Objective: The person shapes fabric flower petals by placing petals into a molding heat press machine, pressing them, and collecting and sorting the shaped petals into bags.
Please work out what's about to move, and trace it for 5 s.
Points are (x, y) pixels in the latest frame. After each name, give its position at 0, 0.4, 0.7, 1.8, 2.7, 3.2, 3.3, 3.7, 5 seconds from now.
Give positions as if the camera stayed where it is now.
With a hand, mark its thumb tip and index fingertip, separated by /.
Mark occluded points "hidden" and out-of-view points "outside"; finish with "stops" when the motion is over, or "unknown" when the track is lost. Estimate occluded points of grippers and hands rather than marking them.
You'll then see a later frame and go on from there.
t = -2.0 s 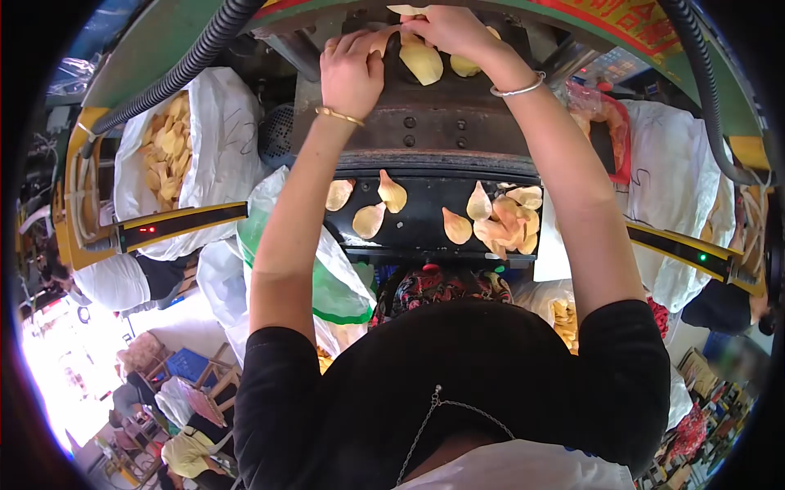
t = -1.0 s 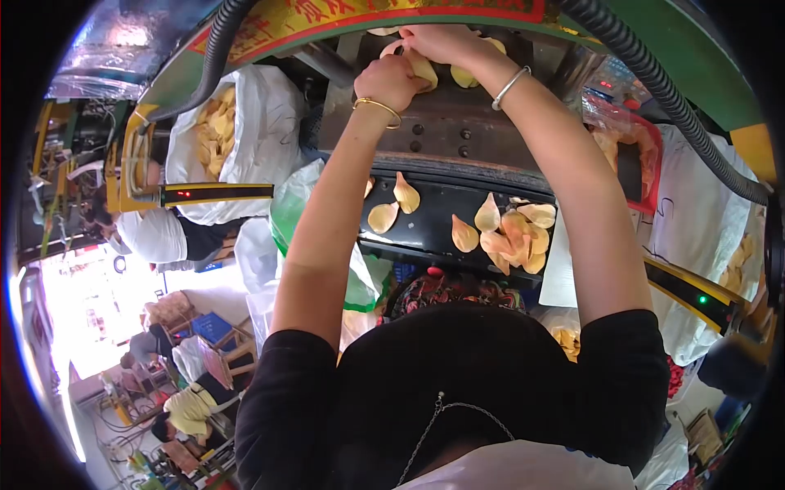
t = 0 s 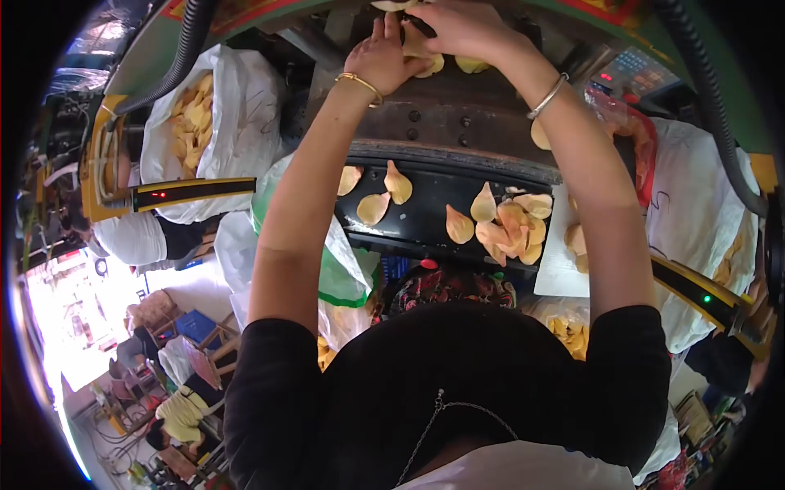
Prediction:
thin yellow fabric petal: hidden hidden hidden (424, 221) (445, 177) (436, 157) (456, 93) (400, 7) hidden
left hand: (419, 52)/(398, 21) (426, 70)/(402, 12) unknown

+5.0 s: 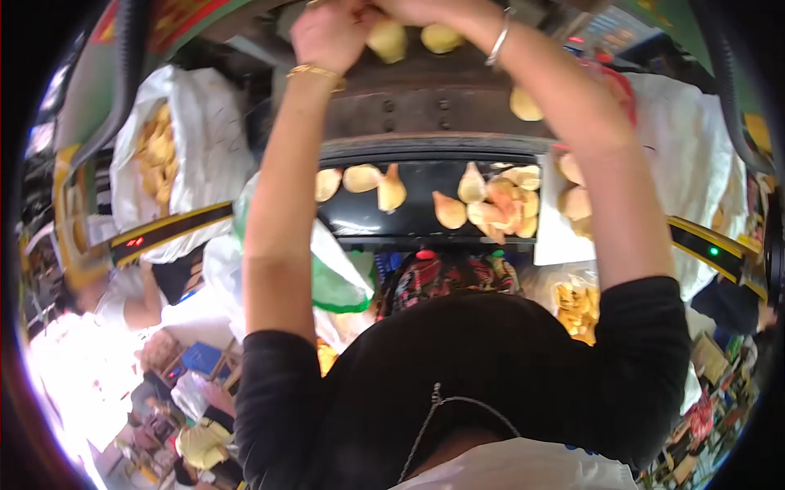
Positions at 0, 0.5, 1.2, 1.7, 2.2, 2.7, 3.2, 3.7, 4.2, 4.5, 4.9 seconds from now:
sprig of yellow petals on a stem: hidden hidden (577, 193) (503, 233) (505, 234) (561, 242) (560, 241) (618, 208) (607, 199) (613, 195) (616, 199)
stacked bunch of yellow petal sprigs: (574, 198) (574, 198) (574, 198) (574, 198) (574, 198) (574, 198) (574, 198) (574, 198) (610, 219) (602, 207) (601, 211)
left hand: (369, 11)/(357, 8) outside (360, 232)/(357, 231) (349, 248)/(340, 248) (356, 247)/(341, 249) (458, 242)/(458, 236) (549, 258)/(559, 245) (605, 211)/(614, 207) (605, 227)/(621, 200) (607, 237)/(601, 226) (611, 206)/(607, 213)
right hand: (382, 7)/(397, 11) (524, 32)/(516, 16) (546, 234)/(543, 218) (500, 257)/(508, 254) (499, 259)/(506, 257) (562, 284)/(566, 279) (569, 276)/(572, 268) (619, 243)/(631, 237) (601, 233)/(631, 223) (595, 232)/(620, 218) (595, 240)/(613, 224)

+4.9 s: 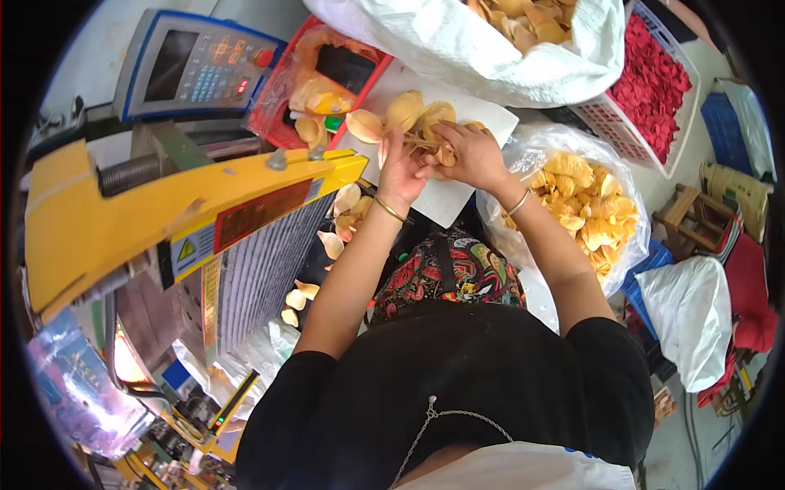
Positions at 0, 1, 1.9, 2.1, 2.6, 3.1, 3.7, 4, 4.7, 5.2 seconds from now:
stacked bunch of yellow petal sprigs: (421, 131) (421, 203) (446, 230) (498, 155) (454, 182) (385, 228) (284, 313) (306, 393) (302, 383) (373, 417)
left hand: (403, 128)/(420, 130) (384, 201)/(420, 211) (447, 275)/(453, 270) (521, 190)/(512, 191) (480, 220)/(472, 232) (405, 262)/(407, 268) (314, 330)/(329, 339) (318, 398)/(330, 402) (315, 383)/(305, 384) (370, 417)/(371, 415)
right hand: (441, 164)/(437, 128) (446, 267)/(437, 195) (587, 288)/(595, 267) (571, 216)/(584, 200) (517, 183)/(521, 177) (534, 201)/(537, 181) (338, 350)/(288, 352) (322, 381)/(300, 384) (303, 391)/(297, 383) (364, 417)/(361, 411)

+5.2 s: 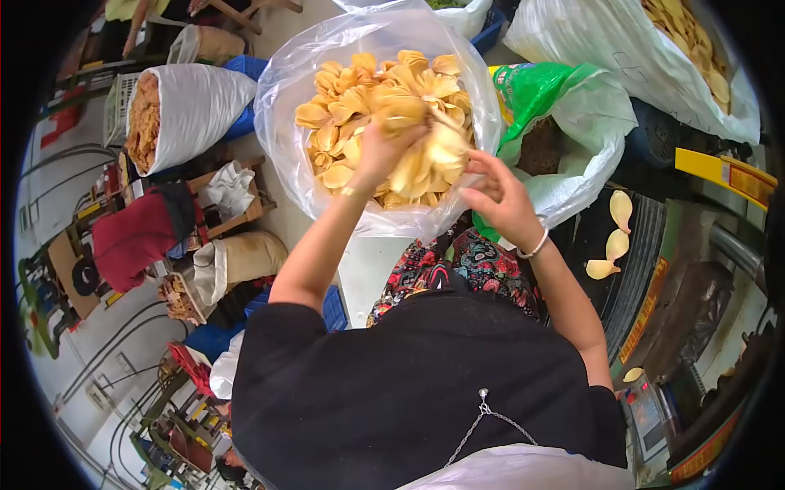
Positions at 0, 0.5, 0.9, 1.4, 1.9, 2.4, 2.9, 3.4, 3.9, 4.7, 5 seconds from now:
small sprig of yellow petals: (462, 408) (462, 408) (462, 408) (465, 405) (457, 412) (450, 409) (463, 409) (478, 411) (479, 401) (472, 431) (475, 419)
left hand: (424, 133)/(420, 121) (562, 262)/(563, 248) (541, 294)/(546, 292) (495, 423)/(496, 423) (465, 418)/(467, 419) (456, 411)/(455, 409) (459, 409)/(459, 408) (462, 412)/(461, 414) (468, 402)/(470, 402) (457, 434)/(453, 433) (458, 419)/(461, 417)
right hand: (463, 203)/(465, 169) (571, 330)/(576, 325) (436, 400)/(438, 399) (451, 412)/(449, 413) (445, 415)/(445, 417) (449, 410)/(448, 412) (454, 392)/(451, 391) (456, 395)/(456, 393) (459, 391)/(458, 389) (446, 408)/(444, 410) (446, 406)/(445, 408)

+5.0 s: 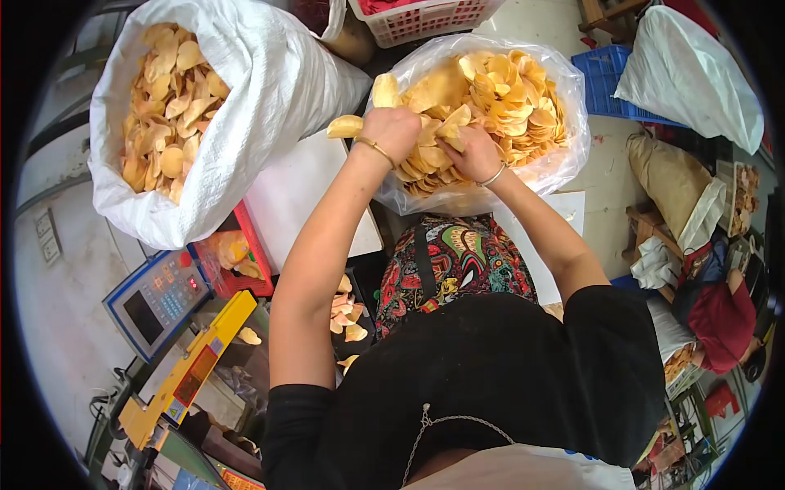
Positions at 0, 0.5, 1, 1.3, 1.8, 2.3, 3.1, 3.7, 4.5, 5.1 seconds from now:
rounded cream fabric petal: hidden hidden hidden (352, 374) (352, 374) (352, 374) (352, 374) (349, 372) (320, 371) (326, 380)
small sprig of yellow petals: (369, 109) (424, 215) (340, 297) (341, 309) (360, 402) (442, 432) (481, 394) hidden hidden hidden
left hand: (411, 127)/(407, 129) (423, 217)/(412, 237) (334, 272)/(342, 294) (333, 297)/(347, 311) (345, 389)/(360, 392) (432, 423)/(435, 425) (481, 379)/(482, 377) (360, 383)/(352, 384) (308, 400)/(311, 399) (309, 404)/(310, 400)
right hand: (444, 142)/(445, 138) (470, 131)/(465, 119) (424, 133)/(421, 116) (429, 128)/(424, 114) (418, 180)/(411, 159) (355, 253)/(342, 252) (357, 364)/(353, 362) (345, 362)/(344, 354) (307, 392)/(305, 388) (303, 394)/(301, 391)

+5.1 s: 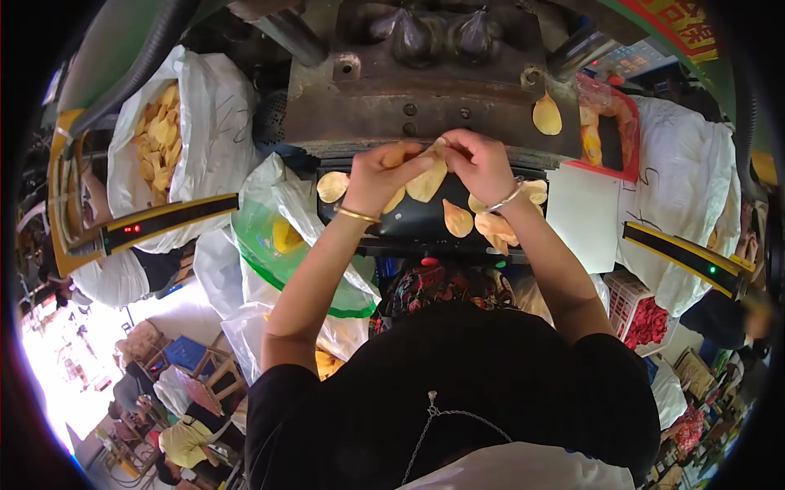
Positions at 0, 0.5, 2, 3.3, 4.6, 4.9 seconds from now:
rounded cream fabric petal: (426, 179) (432, 177) (407, 38) (409, 46) (420, 45) (419, 42)
pointed yellow-pink fabric petal: (394, 200) hidden (375, 46) (378, 14) (386, 19) (385, 17)
left hand: (418, 152)/(420, 154) (429, 169)/(420, 166) outside (375, 12)/(365, 2) (396, 36)/(364, 34) (404, 34)/(364, 42)
right hand: (442, 152)/(442, 145) (432, 147)/(433, 144) (402, 3)/(403, 17) (411, 38)/(422, 25) (432, 28)/(446, 18) (437, 33)/(444, 25)

